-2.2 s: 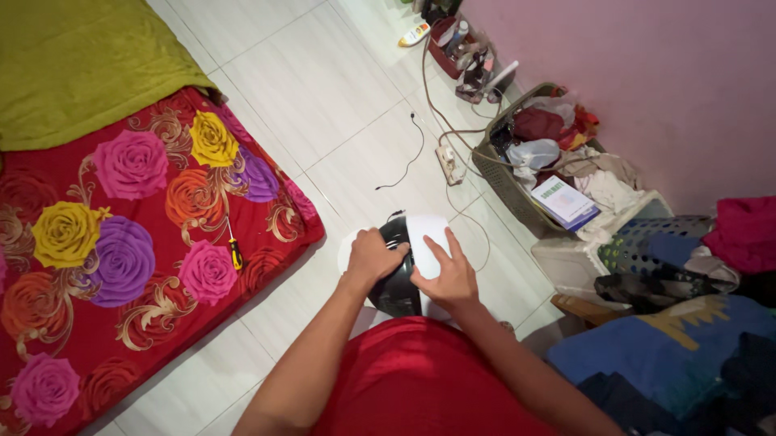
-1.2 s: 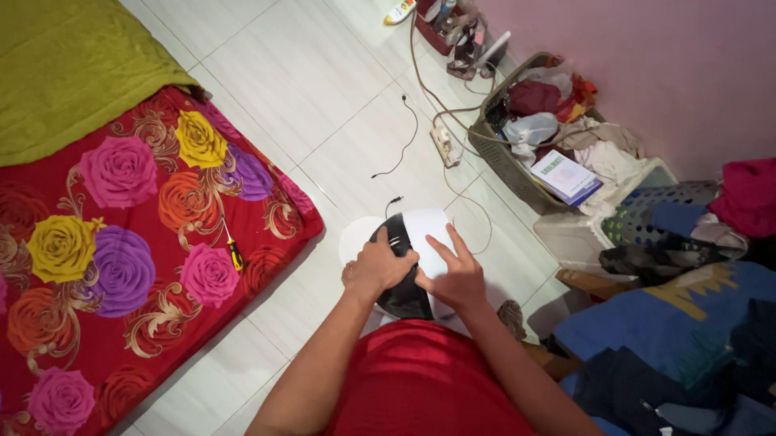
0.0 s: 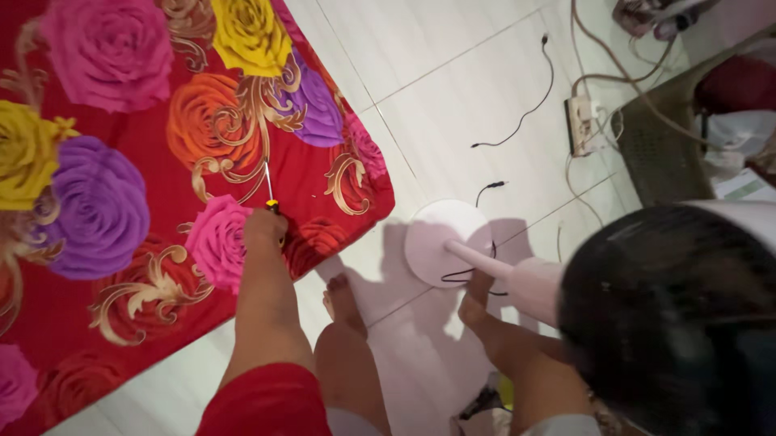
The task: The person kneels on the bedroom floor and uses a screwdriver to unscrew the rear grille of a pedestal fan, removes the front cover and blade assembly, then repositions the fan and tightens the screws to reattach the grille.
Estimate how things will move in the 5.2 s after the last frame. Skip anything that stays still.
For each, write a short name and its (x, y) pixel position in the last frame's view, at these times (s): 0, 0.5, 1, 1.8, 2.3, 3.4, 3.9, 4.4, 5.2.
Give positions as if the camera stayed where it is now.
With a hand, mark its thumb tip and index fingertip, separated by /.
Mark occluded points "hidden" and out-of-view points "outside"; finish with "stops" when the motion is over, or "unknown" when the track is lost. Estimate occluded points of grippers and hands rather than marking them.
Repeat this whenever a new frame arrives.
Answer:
black and white pedestal fan: hidden (704, 312) (665, 328) (657, 321) (665, 328) (677, 329) (658, 319) (661, 320) (667, 334)
yellow and black screwdriver: (272, 203) (349, 165) outside hidden outside outside outside outside outside
left hand: (286, 210)/(270, 215) (353, 177)/(341, 166) (563, 187)/(547, 167) (636, 228)/(609, 211) (652, 234)/(636, 225) (619, 304)/(595, 300) (617, 276)/(594, 258) (602, 276)/(583, 260) (658, 225)/(622, 217)

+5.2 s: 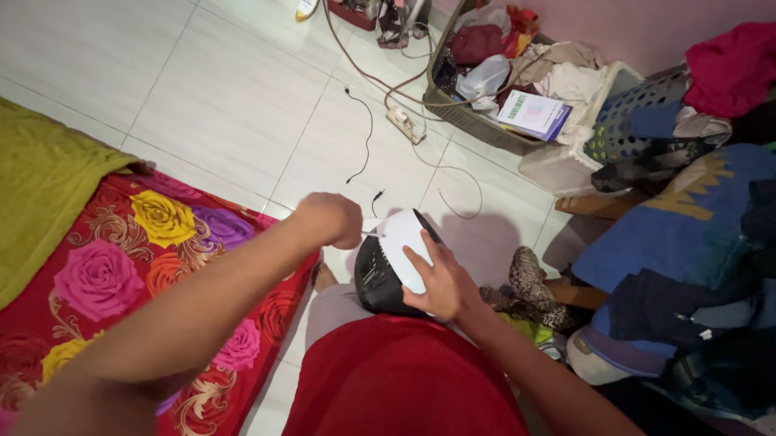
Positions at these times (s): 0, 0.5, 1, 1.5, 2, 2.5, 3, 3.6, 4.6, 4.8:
black and white pedestal fan: (398, 264) (398, 266) (397, 258) (396, 261) (400, 273) (406, 279) (406, 277) (407, 272) (403, 268) (407, 266)
yellow and black screwdriver: (367, 234) (362, 211) hidden hidden hidden (356, 268) (353, 276) (354, 273) (350, 271) (356, 267)
left hand: (340, 236)/(339, 233) (371, 247)/(371, 241) (360, 242)/(359, 244) (354, 240)/(355, 236) (326, 279)/(305, 251) (386, 284)/(355, 258) (384, 285)/(354, 278) (384, 283)/(347, 276) (381, 271)/(353, 271) (389, 269)/(358, 270)
right hand: (406, 291)/(407, 249) (396, 286)/(398, 246) (393, 287)/(393, 246) (397, 290)/(395, 249) (399, 302)/(401, 260) (405, 307)/(411, 265) (402, 308)/(405, 266) (405, 299)/(406, 258) (410, 292)/(412, 252) (406, 287)/(410, 246)

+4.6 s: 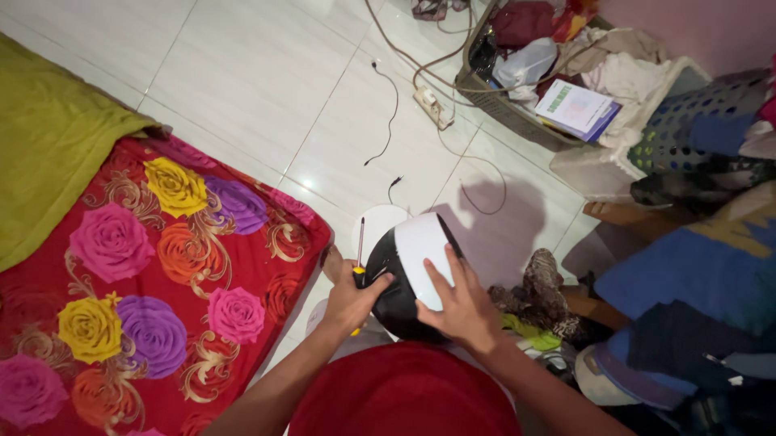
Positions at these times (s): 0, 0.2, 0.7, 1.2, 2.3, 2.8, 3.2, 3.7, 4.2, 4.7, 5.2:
black and white pedestal fan: (416, 274) (420, 272) (417, 267) (387, 256) (312, 273) (391, 258) (412, 284) (455, 268) (468, 293) (478, 309) (472, 298)
yellow and black screwdriver: (359, 270) (365, 266) (356, 265) (329, 283) (268, 342) (348, 315) (356, 351) (410, 324) (386, 280) (423, 260) (410, 256)
left hand: (392, 275)/(363, 268) (401, 274)/(368, 268) (398, 274)/(355, 261) (368, 269)/(330, 276) (278, 321)/(267, 334) (384, 303)/(350, 307) (341, 344)/(357, 334) (437, 324)/(419, 310) (401, 274)/(388, 271) (432, 262)/(425, 259) (420, 254)/(411, 250)
right hand: (420, 301)/(428, 260) (417, 296)/(426, 254) (470, 259)/(480, 231) (423, 295)/(430, 231) (345, 217)/(337, 230) (416, 198)/(398, 214) (441, 202)/(430, 220) (439, 204)/(423, 212) (460, 242)/(444, 241) (480, 256)/(463, 251) (449, 250)/(437, 243)

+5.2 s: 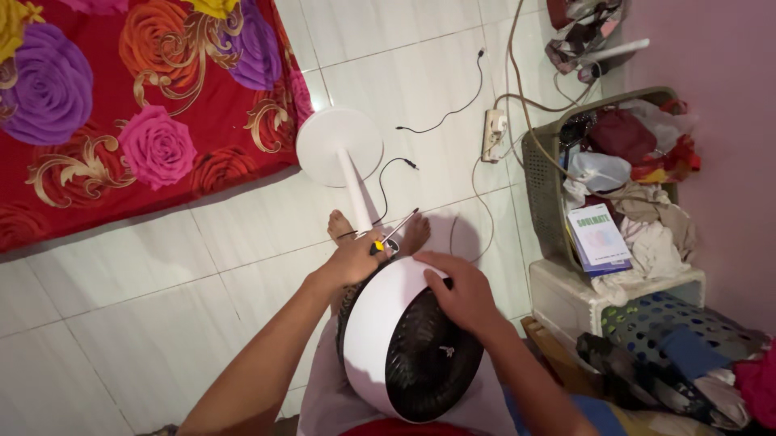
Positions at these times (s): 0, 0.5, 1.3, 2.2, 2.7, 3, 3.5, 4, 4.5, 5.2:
black and white pedestal fan: (407, 333) (421, 319) (420, 308) (408, 228) (408, 217) (368, 203) (368, 178) (370, 164) (381, 166) (377, 160)
yellow and black screwdriver: (380, 245) (366, 268) (370, 249) (339, 230) (351, 224) (321, 183) (328, 148) (334, 130) (356, 133) (340, 133)
left hand: (392, 251)/(384, 240) (380, 273)/(378, 262) (394, 252)/(380, 240) (379, 249)/(342, 219) (384, 225)/(370, 216) (355, 194)/(337, 174) (356, 156)/(336, 139) (363, 141)/(344, 122) (381, 142)/(353, 115) (369, 145)/(349, 131)
right hand: (431, 276)/(423, 259) (393, 295)/(422, 246) (406, 338)/(448, 263) (414, 234)/(463, 166) (420, 208)/(461, 149) (406, 189)/(431, 152) (361, 195)/(428, 127) (374, 178)/(436, 118) (392, 182)/(442, 125) (395, 187)/(397, 127)

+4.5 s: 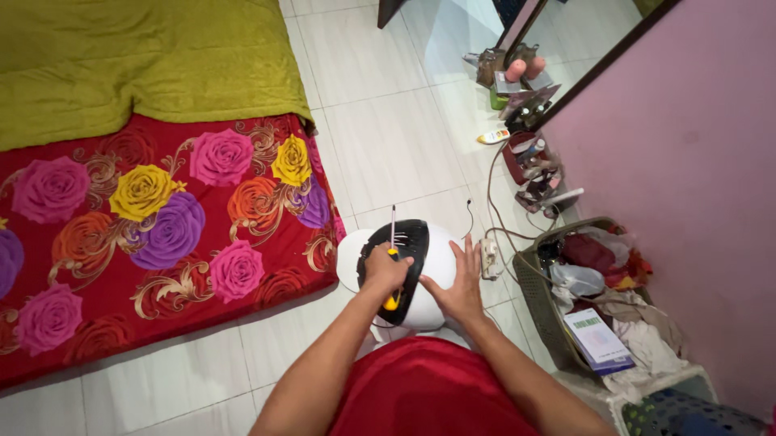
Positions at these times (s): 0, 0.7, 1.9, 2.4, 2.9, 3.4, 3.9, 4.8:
black and white pedestal fan: (412, 272) (411, 266) (397, 249) (396, 245) (403, 246) (424, 250) (457, 191) outside
yellow and black screwdriver: (393, 253) (386, 251) (369, 236) (367, 236) (377, 237) (410, 233) (427, 165) outside
left hand: (410, 258)/(390, 243) (405, 257)/(390, 250) (386, 234)/(372, 237) (384, 236)/(372, 236) (393, 236)/(380, 235) (426, 233)/(410, 230) (446, 157)/(443, 162) outside
right hand: (421, 280)/(451, 242) (424, 282)/(424, 243) (395, 246)/(406, 211) (404, 248)/(406, 214) (413, 249)/(416, 217) (442, 244)/(445, 217) (445, 272)/(485, 251) (436, 129)/(453, 106)

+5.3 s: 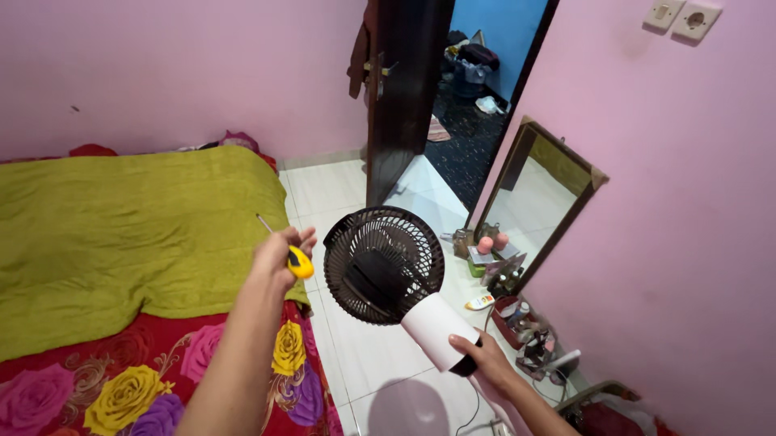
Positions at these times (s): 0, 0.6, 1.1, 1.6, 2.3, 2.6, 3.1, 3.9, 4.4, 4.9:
black and white pedestal fan: (386, 266) (392, 252) (402, 254) (410, 255) (445, 235) (439, 242) (439, 307) (454, 358) (404, 371) (418, 385)
yellow and black screwdriver: (289, 251) (309, 278) (315, 276) (317, 277) (336, 251) (336, 256) (360, 304) (395, 344) (359, 330) (337, 411)
left hand: (300, 231)/(302, 225) (318, 244)/(326, 257) (325, 243)/(332, 257) (329, 247)/(337, 257) (349, 233)/(355, 224) (347, 237)/(355, 229) (360, 279)/(374, 271) (411, 318)/(413, 322) (353, 333)/(368, 332) (339, 418)/(335, 397)
right hand: (455, 338)/(454, 337) (469, 348)/(457, 342) (473, 360)/(462, 347) (492, 360)/(471, 368) (549, 360)/(520, 357) (532, 364)/(505, 365) (463, 414)/(468, 366) (416, 421)/(430, 397) (473, 404)/(466, 389) (452, 414)/(472, 356)

